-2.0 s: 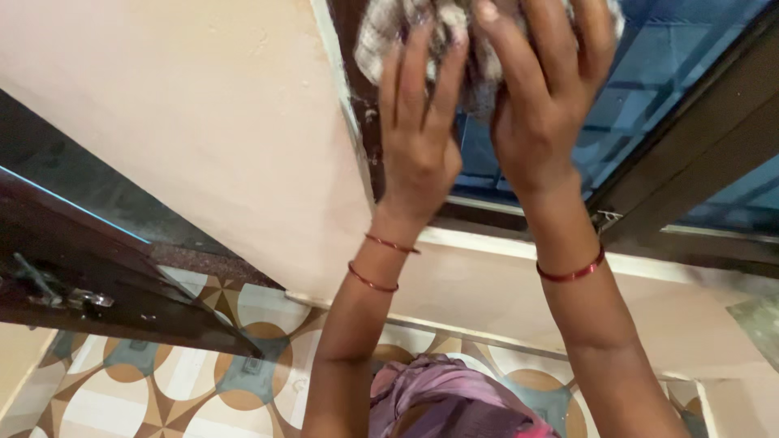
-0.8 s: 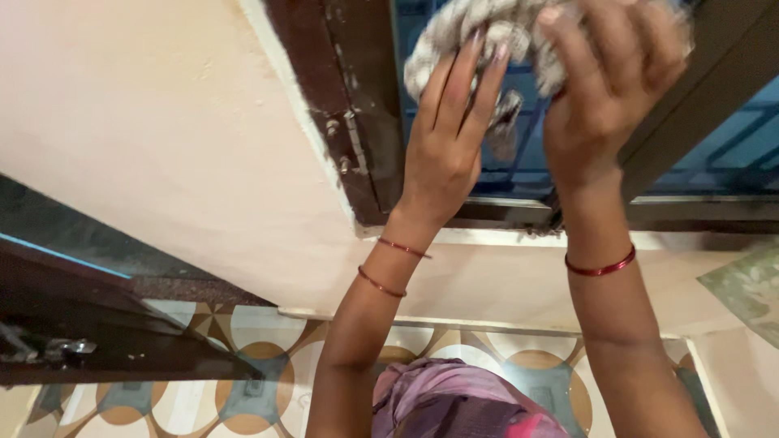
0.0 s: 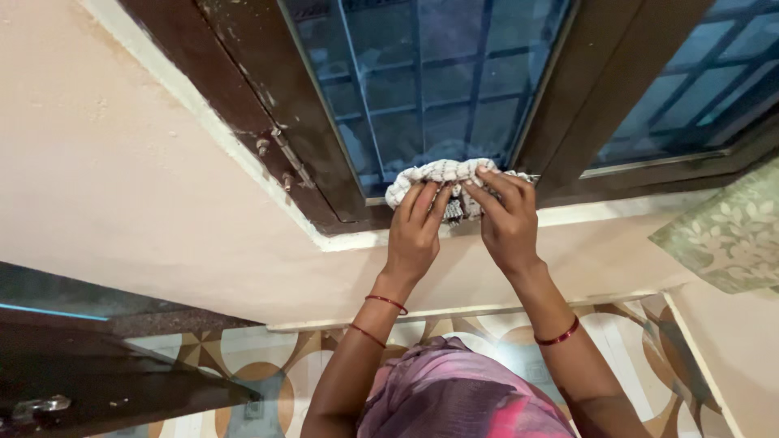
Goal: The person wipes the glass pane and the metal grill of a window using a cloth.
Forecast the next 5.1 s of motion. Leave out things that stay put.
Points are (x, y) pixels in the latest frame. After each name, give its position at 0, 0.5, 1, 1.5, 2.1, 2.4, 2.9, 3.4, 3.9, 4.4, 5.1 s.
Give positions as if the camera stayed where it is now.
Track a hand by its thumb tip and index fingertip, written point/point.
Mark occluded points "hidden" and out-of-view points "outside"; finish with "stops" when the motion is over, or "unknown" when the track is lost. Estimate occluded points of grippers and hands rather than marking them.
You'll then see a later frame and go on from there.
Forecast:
white checked cloth: (455, 183) (592, 57) (545, 153) (565, 70) (535, 120) (491, 160) (482, 44) (446, 185) (434, 92) (402, 114) (353, 124)
left hand: (430, 215)/(448, 186) (544, 125)/(598, 85) (519, 188)/(550, 160) (520, 136)/(566, 95) (490, 164)/(523, 131) (471, 192)/(492, 164) (453, 89)/(495, 49) (434, 209)/(452, 188) (410, 151)/(437, 117) (374, 164)/(390, 131) (344, 170)/(352, 140)
right hand: (490, 201)/(468, 183) (642, 80)/(643, 62) (578, 180)/(570, 161) (607, 113)/(603, 78) (561, 157)/(548, 124) (529, 198)/(510, 162) (525, 71)/(520, 38) (478, 210)/(465, 192) (485, 124)/(463, 97) (413, 136)/(401, 117) (392, 141)/(371, 125)

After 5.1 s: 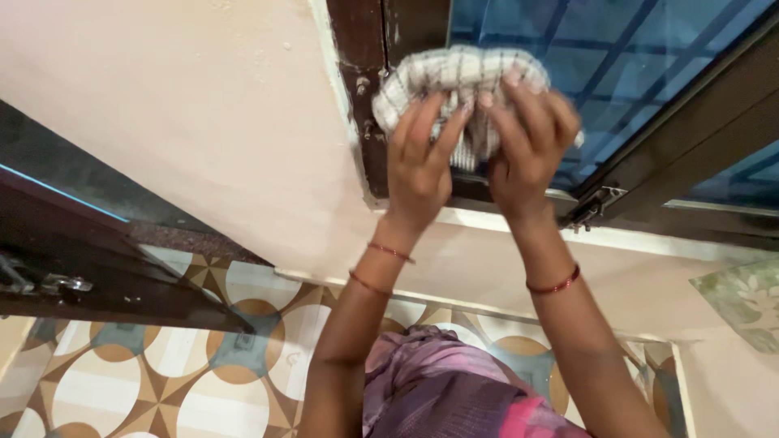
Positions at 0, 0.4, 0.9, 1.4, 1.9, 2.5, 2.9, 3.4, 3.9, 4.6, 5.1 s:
white checked cloth: (465, 91) (437, 75) (441, 185) (516, 202) (441, 216) (567, 227) (472, 219) (509, 226) (723, 194) (719, 202) outside
left hand: (435, 138)/(460, 108) (402, 119)/(427, 87) (422, 215)/(434, 187) (490, 231)/(522, 208) (420, 237)/(432, 218) (528, 263)/(568, 242) (440, 263)/(459, 234) (475, 263)/(503, 235) (654, 247)/(714, 230) (671, 254)/(723, 228) (758, 215)/outside
right hand: (499, 120)/(485, 97) (449, 104)/(441, 80) (449, 198)/(442, 182) (529, 238)/(529, 213) (451, 243)/(450, 217) (568, 249)/(580, 234) (484, 245)/(480, 217) (528, 253)/(527, 224) (708, 227)/(752, 204) (703, 227)/(727, 203) outside

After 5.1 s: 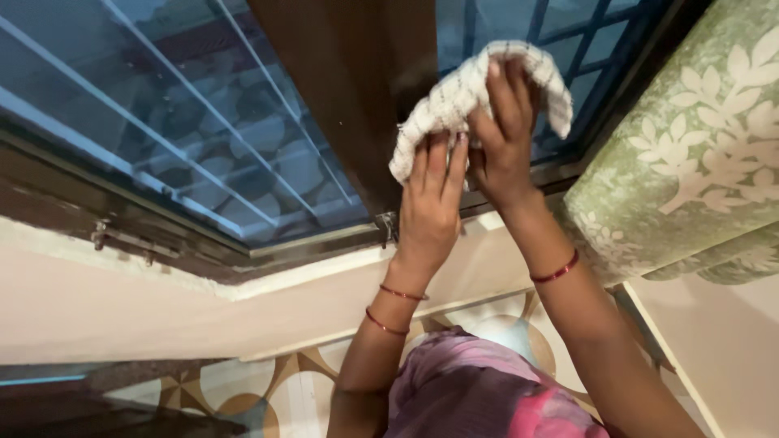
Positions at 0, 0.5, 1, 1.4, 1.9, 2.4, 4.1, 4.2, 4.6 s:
white checked cloth: (472, 97) (438, 89) (533, 15) (526, 105) (493, 11) (523, 42) (541, 15) (551, 23) (526, 104)
left hand: (446, 180)/(459, 135) (426, 178)/(435, 130) (508, 97)/(543, 42) (486, 166)/(506, 134) (471, 98)/(500, 53) (479, 112)/(501, 66) (538, 64)/(575, 1) (536, 76)/(575, 19) (488, 160)/(516, 126)
right hand: (461, 127)/(468, 100) (437, 101)/(437, 84) unknown

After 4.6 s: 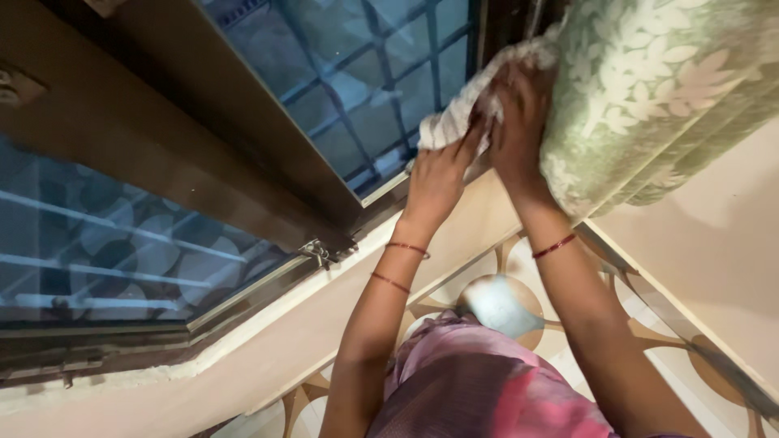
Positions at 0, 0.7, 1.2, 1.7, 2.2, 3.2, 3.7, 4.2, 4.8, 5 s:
white checked cloth: (484, 95) (425, 76) (448, 138) (434, 143) (428, 160) (396, 214) (382, 201) (365, 238) (275, 329) (271, 371)
brown-framed glass window shutter: (103, 243) (103, 243) (103, 243) (103, 243) (103, 243) (103, 243) (103, 243) (91, 292) (1, 399) outside
left hand: (460, 157)/(479, 119) (406, 135)/(426, 95) (430, 186)/(450, 152) (419, 189)/(435, 157) (418, 204)/(424, 169) (389, 272)/(386, 239) (361, 278)/(343, 263) (319, 269)/(317, 285) (286, 392)/(284, 386) (277, 427)/(275, 415)
right hand: (502, 111)/(496, 83) (464, 92)/(450, 49) (474, 160)/(470, 129) (455, 156)/(452, 131) (449, 174)/(437, 155) (397, 240)/(398, 208) (387, 204)/(397, 193) (369, 238)/(362, 238) (281, 318)/(265, 304) (276, 361)/(253, 349)

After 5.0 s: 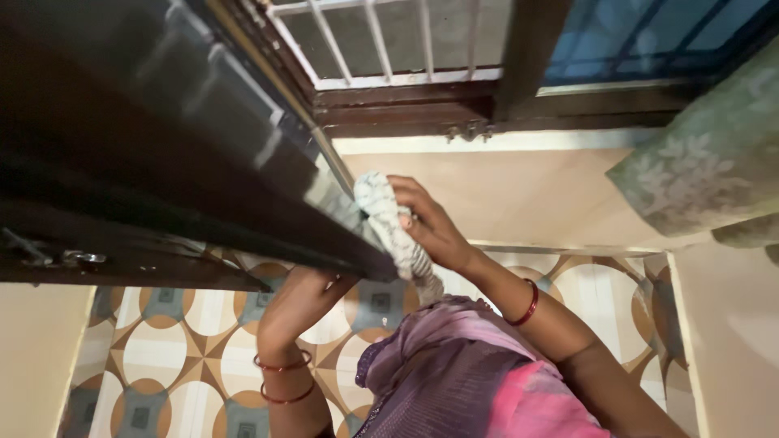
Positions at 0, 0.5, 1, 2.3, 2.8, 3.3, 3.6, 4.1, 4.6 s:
white checked cloth: (389, 225) (294, 212) (254, 203) (317, 123) (347, 70) (353, 91) (309, 45) (328, 94) (133, 47)
brown-framed glass window shutter: (195, 109) (242, 90) (270, 89) (235, 54) (231, 45) (244, 6) (249, 6) (277, 21) (271, 11)
left hand: (355, 276)/(354, 266) (224, 285)/(201, 247) (293, 236)/(267, 206) (312, 170)/(296, 149) (325, 110)/(316, 70) (340, 140)/(335, 105) (333, 238)/(335, 202) (289, 265)/(280, 234) (253, 162)/(196, 105)
right hand: (401, 218)/(382, 197) (306, 227)/(295, 193) (282, 207)/(264, 186) (348, 136)/(338, 124) (390, 100)/(373, 66) (352, 131)/(363, 94) (309, 74)/(320, 30) (322, 110)/(328, 88) (195, 87)/outside

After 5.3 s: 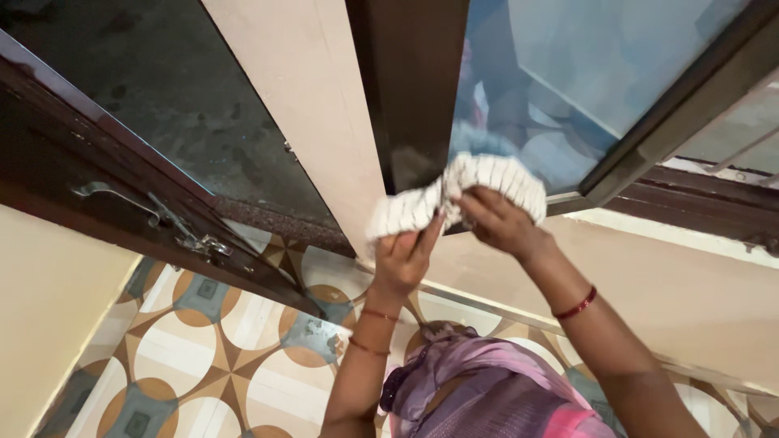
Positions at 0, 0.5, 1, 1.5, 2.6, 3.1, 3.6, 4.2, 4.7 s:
white checked cloth: (453, 197) (480, 57) (483, 70) (537, 126) (600, 84) (569, 153) (548, 152) (528, 183) (485, 216)
brown-framed glass window shutter: (560, 79) (563, 94) (554, 88) (471, 79) (478, 116) (463, 115) (434, 115) (440, 102) (463, 127)
left hand: (422, 233)/(439, 217) (461, 104)/(460, 55) (618, 41)/outside (518, 163)/(536, 132) (607, 92)/(599, 65) (551, 194)/(566, 154) (497, 207)/(500, 172) (497, 212)/(506, 179) (456, 237)/(479, 216)
right hand: (474, 214)/(458, 197) (505, 69)/(523, 14) unknown

